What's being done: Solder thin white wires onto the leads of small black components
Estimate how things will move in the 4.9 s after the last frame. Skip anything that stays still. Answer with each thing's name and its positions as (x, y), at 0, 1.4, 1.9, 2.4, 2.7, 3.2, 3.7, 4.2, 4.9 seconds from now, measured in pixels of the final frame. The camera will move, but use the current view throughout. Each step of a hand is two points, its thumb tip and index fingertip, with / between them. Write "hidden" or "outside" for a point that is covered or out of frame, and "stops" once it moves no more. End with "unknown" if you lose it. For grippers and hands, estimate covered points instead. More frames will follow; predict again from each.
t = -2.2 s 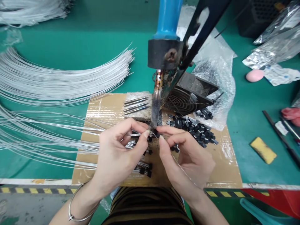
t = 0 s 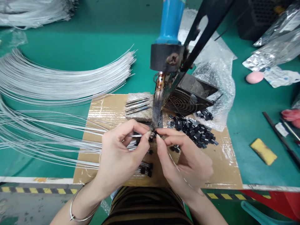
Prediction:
thin silver solder wire: (179, 170) (231, 154) (228, 153) (187, 167) (178, 177) (186, 162) (183, 166) (182, 162) (184, 166)
pair of thin white wires: hidden (52, 102) (35, 102) (63, 134) (71, 135) (77, 132) (78, 131) (77, 131) (77, 135)
left hand: (149, 134)/(150, 138) (110, 91)/(110, 92) (96, 90)/(97, 91) (123, 153)/(118, 162) (131, 152)/(128, 159) (151, 151)/(147, 159) (149, 149)/(148, 152) (147, 150)/(146, 153) (148, 150)/(150, 154)
right hand: (160, 142)/(160, 146) (245, 145)/(216, 141) (237, 142)/(213, 142) (171, 153)/(163, 161) (158, 157)/(157, 170) (171, 146)/(168, 159) (157, 151)/(152, 149) (158, 151)/(153, 148) (158, 152)/(156, 154)

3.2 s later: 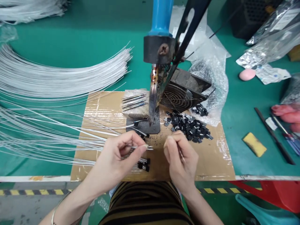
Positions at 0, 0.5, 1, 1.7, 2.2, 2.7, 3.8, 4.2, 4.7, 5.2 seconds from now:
left hand: (147, 146)/(143, 153) (145, 144)/(144, 147) (143, 145)/(143, 149) (144, 145)/(146, 149) (144, 145)/(143, 149) (145, 147)/(145, 152) (144, 144)/(144, 147) (143, 142)/(142, 144) (143, 143)/(144, 147) (144, 144)/(144, 147)
right hand: (167, 141)/(164, 153) (153, 145)/(148, 144) (154, 146)/(149, 143) (154, 146)/(152, 148) (154, 146)/(150, 144) (154, 147)/(151, 148) (155, 142)/(151, 143) (152, 143)/(149, 142) (153, 143)/(150, 144) (155, 142)/(151, 145)

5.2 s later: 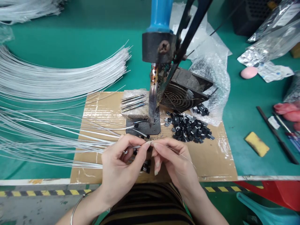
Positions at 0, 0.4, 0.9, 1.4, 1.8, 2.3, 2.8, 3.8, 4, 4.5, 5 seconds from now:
thin silver solder wire: (180, 154) (181, 152) (200, 162) (193, 169) (197, 166) (181, 156) (179, 156) (178, 147) (177, 149) (180, 157) (181, 155)
pair of thin white wires: (70, 133) (71, 133) (71, 130) (73, 130) (71, 131) (74, 131) (75, 130) (75, 126) (76, 125) (76, 122) (76, 121)
small black component: hidden hidden (171, 144) (170, 144) (175, 143) (152, 142) (151, 142) (153, 137) (152, 134) (152, 129) (152, 127)
left hand: (144, 145)/(144, 149) (144, 144)/(145, 146) (141, 141)/(142, 141) (143, 142)/(144, 144) (143, 142)/(144, 145) (147, 144)/(147, 148) (147, 144)/(148, 149) (147, 139)/(148, 142) (147, 136)/(147, 138) (146, 130)/(146, 133) (147, 128)/(148, 130)
right hand: (155, 144)/(152, 147) (154, 145)/(152, 144) (179, 141)/(177, 137) (172, 147)/(172, 143) (175, 144)/(173, 143) (154, 139)/(154, 139) (154, 139)/(153, 140) (178, 140)/(162, 127) (176, 140)/(170, 133) (162, 138)/(166, 146) (160, 138)/(166, 146)

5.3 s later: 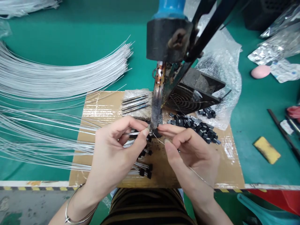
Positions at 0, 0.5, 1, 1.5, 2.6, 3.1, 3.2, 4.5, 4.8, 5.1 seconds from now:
thin silver solder wire: (187, 166) (187, 166) (185, 165) (185, 166) (185, 167) (185, 166) (185, 166) (180, 174) stops
pair of thin white wires: (70, 126) (67, 127) (66, 127) (64, 128) (61, 129) (60, 129) (60, 129) (59, 130) stops
right hand: (164, 143)/(171, 154) (164, 143)/(170, 154) (163, 143)/(170, 154) (162, 144)/(169, 155) (162, 142)/(168, 153) (162, 142)/(168, 153) (162, 142)/(167, 153) (160, 146)/(162, 151) stops

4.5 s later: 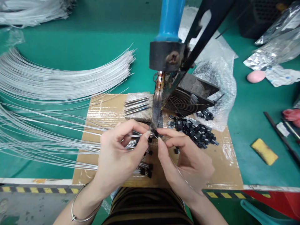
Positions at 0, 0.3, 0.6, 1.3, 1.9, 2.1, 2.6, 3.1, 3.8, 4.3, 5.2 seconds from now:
thin silver solder wire: (179, 170) (179, 170) (179, 170) (178, 170) (178, 171) (179, 171) (232, 160) (229, 161) (223, 158) (200, 167) (173, 166)
pair of thin white wires: (71, 128) (71, 127) (69, 128) (69, 128) (68, 128) (68, 128) (67, 130) (61, 139) hidden hidden hidden
small black component: (155, 134) (155, 134) (155, 134) (155, 135) (154, 135) (154, 135) (146, 137) (141, 139) hidden hidden hidden
pair of thin white wires: hidden hidden hidden hidden hidden hidden hidden hidden (45, 104) (51, 134) (71, 135)
left hand: (148, 134)/(150, 137) (148, 135)/(150, 138) (148, 133)/(151, 137) (148, 134)/(149, 138) (148, 135)/(149, 139) (148, 135)/(149, 138) (139, 136)/(140, 140) (133, 140)/(134, 139) (108, 89)/(107, 91) (120, 158)/(116, 169) (141, 154)/(143, 154)
right hand: (160, 145)/(162, 149) (160, 145)/(162, 149) (159, 145)/(161, 150) (160, 144)/(161, 148) (160, 144)/(160, 149) (162, 144)/(163, 148) (239, 145)/(208, 135) (233, 147)/(217, 146) (226, 144)/(208, 146) (189, 157)/(180, 166) (153, 156)/(156, 167)

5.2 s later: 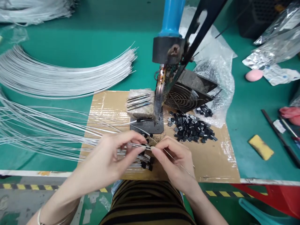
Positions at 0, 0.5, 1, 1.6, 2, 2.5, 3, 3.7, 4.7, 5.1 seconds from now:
thin silver solder wire: (172, 157) (182, 144) (176, 153) (176, 152) (177, 151) (182, 147) (177, 152) (178, 150) (192, 155) (204, 169)
pair of thin white wires: (77, 126) (80, 127) (81, 126) (81, 127) (82, 127) (81, 128) (82, 128) (82, 129) (83, 128) (88, 127)
left hand: (142, 147)/(144, 147) (150, 141)/(147, 148) (150, 141)/(148, 146) (151, 142)/(149, 147) (151, 142)/(149, 148) (149, 141)/(149, 145) (149, 139)/(150, 143) (148, 143)/(148, 147) (145, 138)/(145, 137) (145, 137)/(146, 137)
right hand: (154, 149)/(157, 159) (184, 134)/(166, 140) (158, 143)/(153, 141) (157, 142)/(154, 143) (158, 142)/(156, 145) (158, 140)/(155, 141) (157, 142)/(154, 140) (158, 141)/(157, 145) (177, 142)/(169, 140) (184, 149)/(185, 146)

